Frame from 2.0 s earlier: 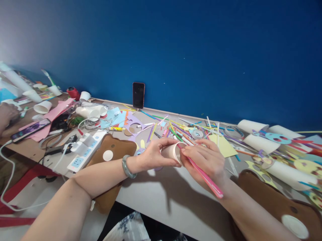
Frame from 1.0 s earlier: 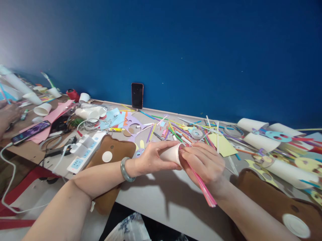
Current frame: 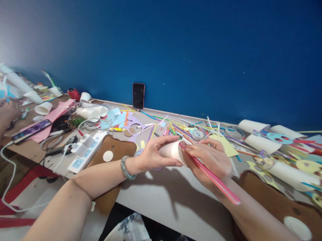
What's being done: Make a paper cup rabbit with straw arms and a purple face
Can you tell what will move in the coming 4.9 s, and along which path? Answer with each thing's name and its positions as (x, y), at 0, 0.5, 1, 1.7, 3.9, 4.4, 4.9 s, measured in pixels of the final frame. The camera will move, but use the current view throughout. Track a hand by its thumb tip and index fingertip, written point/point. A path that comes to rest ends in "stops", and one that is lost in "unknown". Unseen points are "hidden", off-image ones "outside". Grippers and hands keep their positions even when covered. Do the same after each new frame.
white paper cup: (173, 152) (174, 155) (177, 159) (176, 161) (177, 152) (183, 165) (183, 170)
pink drinking straws: (211, 175) (208, 187) (206, 187) (208, 153) (183, 134) (194, 144) (197, 148)
paper cup rabbit with blue face and red ears: (265, 133) (265, 133) (265, 133) (265, 133) hidden hidden (247, 121)
left hand: (183, 168)/(181, 140) (185, 172)/(182, 146) (180, 154)/(177, 147) (176, 145)/(168, 141) (171, 149)/(168, 142) (175, 158)/(173, 150) (177, 161)/(174, 153)
right hand: (183, 148)/(188, 154) (188, 151)/(189, 160) (186, 154)/(188, 162) (179, 150)/(181, 149) unknown

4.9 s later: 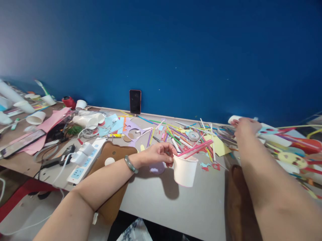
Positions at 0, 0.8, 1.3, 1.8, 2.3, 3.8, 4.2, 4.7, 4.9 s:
white paper cup: (185, 171) (179, 195) (179, 191) (179, 190) (178, 190) (181, 144) (181, 144) (178, 147) (178, 147)
pink drinking straws: (195, 149) (204, 179) (205, 175) (203, 172) (205, 172) (194, 143) (195, 140) (192, 138) (192, 136)
paper cup rabbit with blue face and red ears: (235, 121) (154, 111) (154, 109) (153, 109) (154, 111) stops
left hand: (178, 162)/(175, 155) (168, 178)/(177, 170) (168, 175)/(176, 168) (168, 174)/(176, 166) (169, 174)/(176, 167) (169, 149)/(172, 145) (174, 148)/(168, 140) (173, 145)/(166, 140) (173, 145)/(168, 144)
right hand: (221, 107)/(221, 105) (157, 122)/(153, 121) (157, 118)/(155, 118) (156, 118)/(156, 118) (153, 103)/(158, 101) (176, 149)/(180, 133) (182, 144)/(177, 140) stops

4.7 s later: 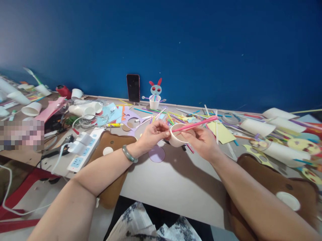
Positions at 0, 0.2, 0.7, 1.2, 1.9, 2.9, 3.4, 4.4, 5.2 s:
white paper cup: (179, 135) (179, 135) (180, 139) (181, 140) (178, 140) (173, 144) (175, 138) (176, 138) (179, 142)
pink drinking straws: (195, 125) (195, 123) (194, 125) (201, 131) (191, 125) (173, 137) (159, 124) (161, 125) (167, 131)
left hand: (173, 132)/(167, 128) (174, 132)/(169, 132) (172, 139)/(170, 137) (174, 141)/(171, 138) (172, 136)/(169, 133) (179, 144)/(172, 134) (170, 126)/(165, 128) (166, 134)/(168, 132) (167, 135)/(170, 137)
right hand: (181, 131)/(176, 130) (182, 130)/(177, 130) (180, 132)/(177, 133) (175, 137)/(177, 140) (179, 134)/(174, 134) (177, 141)/(176, 144) (168, 148)/(170, 127) (171, 141)/(171, 130) (170, 146)/(172, 134)

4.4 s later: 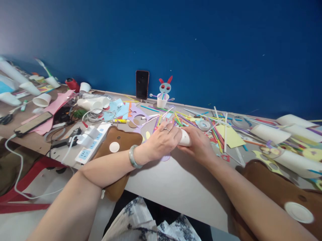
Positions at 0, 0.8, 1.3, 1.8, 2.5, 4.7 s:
white paper cup: (184, 138) (187, 143) (187, 144) (186, 145) (185, 148) (186, 149)
pink drinking straws: (170, 125) (177, 131) (177, 131) (174, 128) (171, 123) (175, 125)
left hand: (174, 133)/(176, 131) (176, 135)/(179, 137) (179, 139)/(180, 140) (180, 141)/(179, 144) stops
right hand: (179, 141)/(179, 130) (178, 146)/(181, 134) (175, 147)/(180, 136) (174, 150)/(176, 137) (174, 150)/(172, 142) (171, 156)/(171, 136)

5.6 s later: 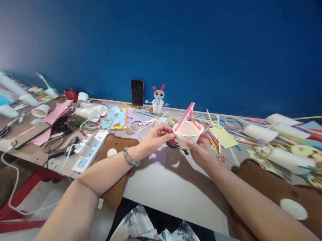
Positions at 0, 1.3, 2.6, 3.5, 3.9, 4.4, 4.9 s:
white paper cup: (188, 135) (178, 146) (180, 151) (179, 150) (181, 148) (180, 149) (180, 151)
pink drinking straws: (187, 116) (187, 140) (193, 146) (192, 142) (190, 137) (191, 139) (190, 143)
left hand: (178, 136)/(172, 133) (179, 152)/(181, 142) (185, 159)/(184, 143) (184, 160)/(183, 142) (183, 159)/(182, 142) (184, 159)/(184, 142) (182, 158)/(184, 143)
right hand: (186, 140)/(177, 128) (176, 148)/(177, 149) (175, 150)/(175, 153) (179, 145)/(176, 149) (178, 145)/(172, 144) (179, 145)/(175, 150) (175, 147)/(175, 152)

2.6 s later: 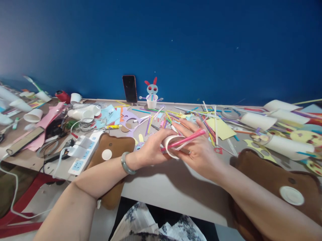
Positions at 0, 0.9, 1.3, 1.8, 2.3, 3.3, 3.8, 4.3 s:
white paper cup: (174, 146) (174, 146) (176, 143) (174, 144) (174, 147) (173, 138) (176, 135) (178, 140)
pink drinking straws: (187, 140) (186, 137) (183, 131) (185, 133) (185, 137) (179, 126) (177, 119) (183, 127)
left hand: (179, 154)/(178, 138) (179, 155)/(177, 137) (178, 155)/(176, 137) (179, 154)/(178, 137) (176, 154)/(178, 138) (176, 149)/(175, 129) (173, 144)/(177, 130) (175, 148)/(179, 137)
right hand: (169, 146)/(170, 148) (173, 141)/(171, 144) (172, 140)/(166, 140) (173, 140)/(170, 146) (169, 142)/(170, 148) (175, 132)/(174, 136) (181, 127)/(188, 118) (184, 128)/(184, 128)

